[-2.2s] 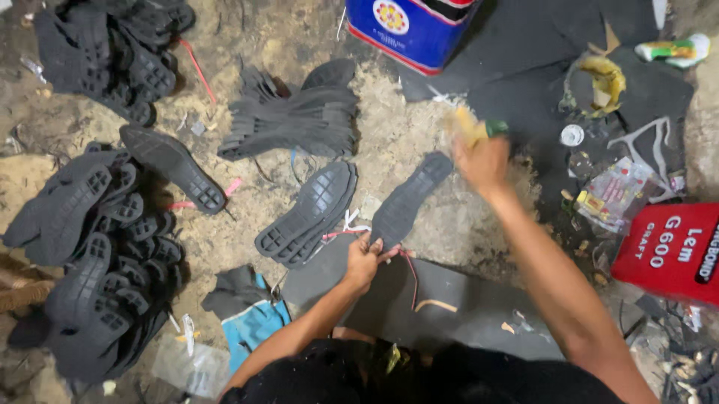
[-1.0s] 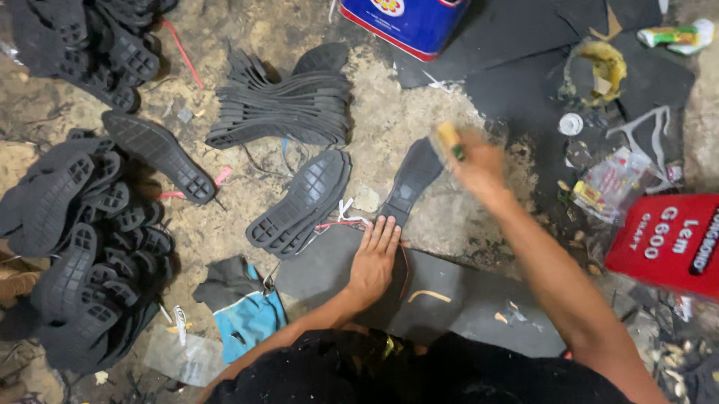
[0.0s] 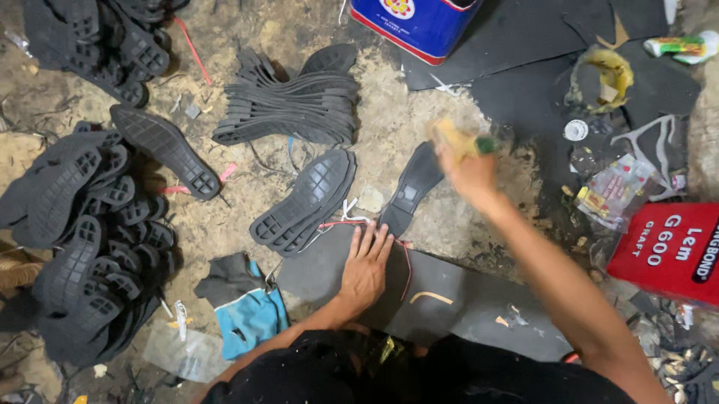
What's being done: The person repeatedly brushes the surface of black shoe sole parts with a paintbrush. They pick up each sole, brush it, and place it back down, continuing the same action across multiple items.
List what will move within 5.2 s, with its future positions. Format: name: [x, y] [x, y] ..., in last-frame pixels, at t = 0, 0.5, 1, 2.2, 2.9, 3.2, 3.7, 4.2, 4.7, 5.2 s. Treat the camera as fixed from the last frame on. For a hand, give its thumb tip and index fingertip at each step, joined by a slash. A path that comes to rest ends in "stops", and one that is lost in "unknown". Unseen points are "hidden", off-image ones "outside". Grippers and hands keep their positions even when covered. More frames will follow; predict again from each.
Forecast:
wooden paintbrush with green tip: [458, 141] [422, 187] [477, 126] [506, 177] [495, 191] [423, 218] [434, 135] [455, 126] [441, 163] [417, 193]
black shoe sole: [413, 185] [422, 172] [419, 178] [172, 150] stops
black shoe sole: [303, 196] [303, 196] [303, 196] [315, 193] [430, 165] [425, 171] [418, 186] [423, 177] [422, 181] [428, 168]
left hand: [383, 263]/[390, 234] [382, 263]/[388, 234] [401, 243]/[397, 220] [284, 218]/[261, 196] [420, 209]/[411, 182] [397, 255]/[399, 226] [395, 260]/[399, 229] stops
right hand: [436, 158]/[438, 149] [415, 187]/[416, 173] [457, 136]/[471, 139] [480, 173]/[491, 169] [471, 196]/[485, 194] [423, 200]/[426, 190] [422, 160]/[432, 155] [445, 138]/[445, 129] [437, 179]/[439, 164] [422, 186]/[413, 170]

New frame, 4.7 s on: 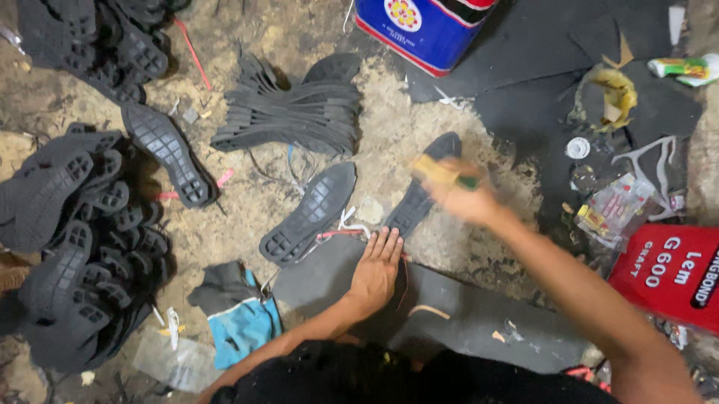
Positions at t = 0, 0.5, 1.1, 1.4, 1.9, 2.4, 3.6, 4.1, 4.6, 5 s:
wooden paintbrush with green tip: [440, 173] [416, 203] [517, 202] [532, 208] [448, 161] [478, 116] [515, 152] [560, 185] [573, 182] [575, 184]
black shoe sole: [421, 191] [427, 178] [425, 193] [443, 163] [414, 189] [418, 187] [427, 180] [333, 104] [411, 180] [283, 82]
left hand: [393, 269]/[398, 238] [389, 271]/[396, 240] [452, 170]/[442, 146] [428, 183]/[420, 161] [392, 266]/[398, 238] [396, 266]/[400, 238] [404, 232]/[390, 197] [318, 136]/[314, 110] [396, 230]/[418, 207] [269, 120]/[269, 95]
right hand: [436, 189]/[438, 174] [421, 196]/[413, 180] [483, 197]/[492, 193] [508, 191]/[524, 189] [434, 176]/[441, 159] [457, 136]/[467, 136] [484, 145]/[502, 145] [532, 172]/[551, 167] [550, 168]/[570, 161] [549, 170]/[574, 157]

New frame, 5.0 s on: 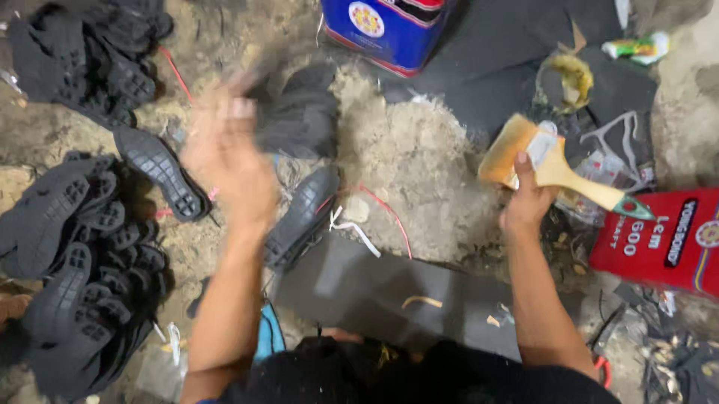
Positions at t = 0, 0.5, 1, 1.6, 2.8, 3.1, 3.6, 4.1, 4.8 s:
wooden paintbrush with green tip: [550, 166] [553, 163] [557, 162] [531, 164] [468, 168] [462, 170] [378, 212] [444, 110] [414, 158]
black shoe sole: [261, 90] [391, 193] [20, 203] [402, 173] [394, 173] [397, 173] [401, 167] [402, 174] [395, 180]
left hand: [251, 126]/[248, 104] [374, 232]/[387, 217] [133, 230]/[50, 219] [380, 219]/[382, 202] [378, 229]/[372, 197] [375, 236]/[376, 213] [379, 251]/[382, 221] [380, 252]/[383, 222] [368, 252]/[373, 223]
right hand: [524, 155]/[547, 141] [526, 153]/[546, 145] [531, 154]/[545, 143] [497, 159]/[518, 147] [441, 164]/[442, 172] [430, 173]/[438, 163] [397, 190]/[386, 177] [429, 120]/[444, 118] [405, 170]/[414, 167]

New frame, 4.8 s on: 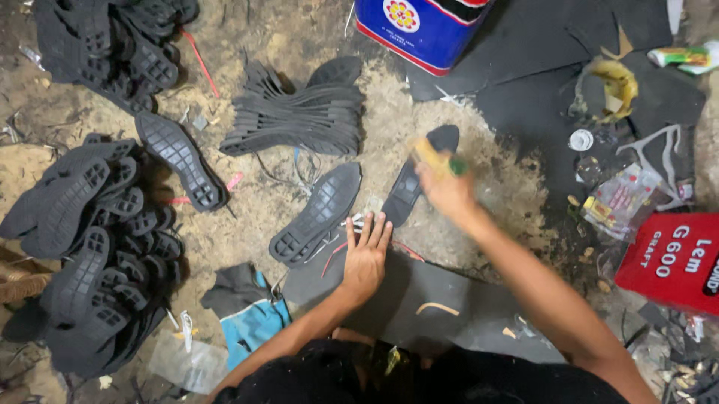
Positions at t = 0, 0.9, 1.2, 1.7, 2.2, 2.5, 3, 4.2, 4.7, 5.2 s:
wooden paintbrush with green tip: [435, 158] [471, 150] [420, 163] [414, 211] [475, 124] [471, 126] [514, 183] [503, 203] [468, 161] [462, 122]
black shoe sole: [413, 180] [415, 173] [418, 172] [422, 170] [419, 177] [421, 176] [368, 173] [174, 157] stops
black shoe sole: [317, 212] [317, 212] [317, 212] [317, 212] [317, 212] [317, 212] [317, 212] [441, 169] [437, 185] [435, 187]
left hand: [381, 251]/[387, 222] [398, 228]/[392, 203] [398, 227]/[391, 205] [398, 228]/[384, 195] [398, 232]/[393, 208] [401, 233]/[394, 207] [338, 178]/[343, 166] [412, 199]/[410, 187] [404, 261]/[409, 232] [405, 260]/[409, 231]
right hand: [424, 170]/[433, 167] [444, 158]/[451, 145] [404, 187]/[408, 171] [420, 208]/[430, 204] [449, 132]/[465, 137] [468, 120]/[482, 119] [484, 178]/[492, 176] [491, 202]/[509, 203] [454, 179]/[462, 169] [442, 151]/[447, 147]

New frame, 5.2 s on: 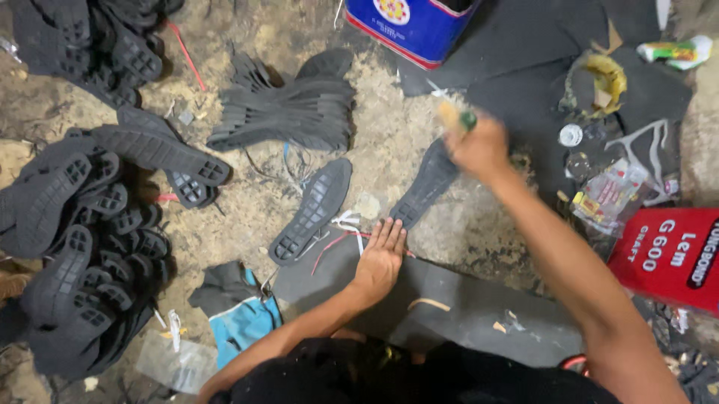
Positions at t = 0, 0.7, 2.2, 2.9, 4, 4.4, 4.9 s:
wooden paintbrush with green tip: [454, 118] [460, 170] [485, 117] [543, 208] [426, 151] [427, 194] [419, 165]
black shoe sole: [427, 183] [426, 183] [431, 181] [451, 171] [406, 192] [413, 182] [409, 190]
left hand: [398, 257]/[401, 227] [396, 261]/[401, 231] [394, 261]/[400, 231] [456, 161]/[445, 151] [386, 263]/[389, 235] stops
right hand: [434, 147]/[439, 143] [464, 155]/[462, 154] [470, 122]/[480, 108] [516, 197]/[537, 193] [416, 165]/[426, 162] [424, 190]/[429, 179] [408, 182]/[411, 171]

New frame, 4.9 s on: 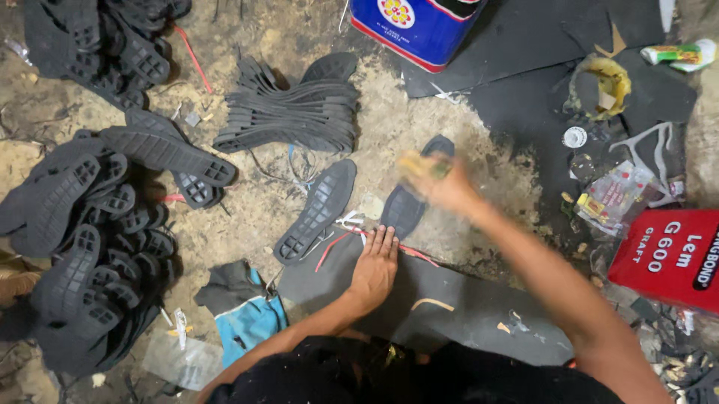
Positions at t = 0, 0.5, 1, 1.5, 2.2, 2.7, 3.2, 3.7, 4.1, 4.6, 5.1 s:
wooden paintbrush with green tip: [422, 166] [504, 175] [535, 184] [543, 181] [463, 183] [468, 190] [496, 201] [439, 205] [409, 211] [499, 127] [499, 128]
black shoe sole: [412, 191] [419, 184] [322, 106] [395, 212] [407, 217] [427, 174] [435, 183] [436, 178] [436, 178] stops
left hand: [391, 264]/[393, 237] [403, 236]/[387, 199] [299, 137]/[294, 119] [394, 233]/[402, 212] [388, 233]/[393, 220] [406, 236]/[410, 195] [404, 229]/[404, 210] [395, 251]/[401, 223] [396, 251]/[402, 223] [396, 251]/[403, 223] [389, 253]/[396, 225]
right hand: [412, 183]/[415, 171] [482, 172]/[491, 166] [508, 177]/[518, 170] [517, 171]/[531, 159] [447, 187]/[458, 179] [452, 185]/[449, 187] [481, 190]/[475, 189] [434, 203]/[447, 186] [423, 196]/[428, 188] [476, 137]/[487, 138] [472, 140]/[480, 140]

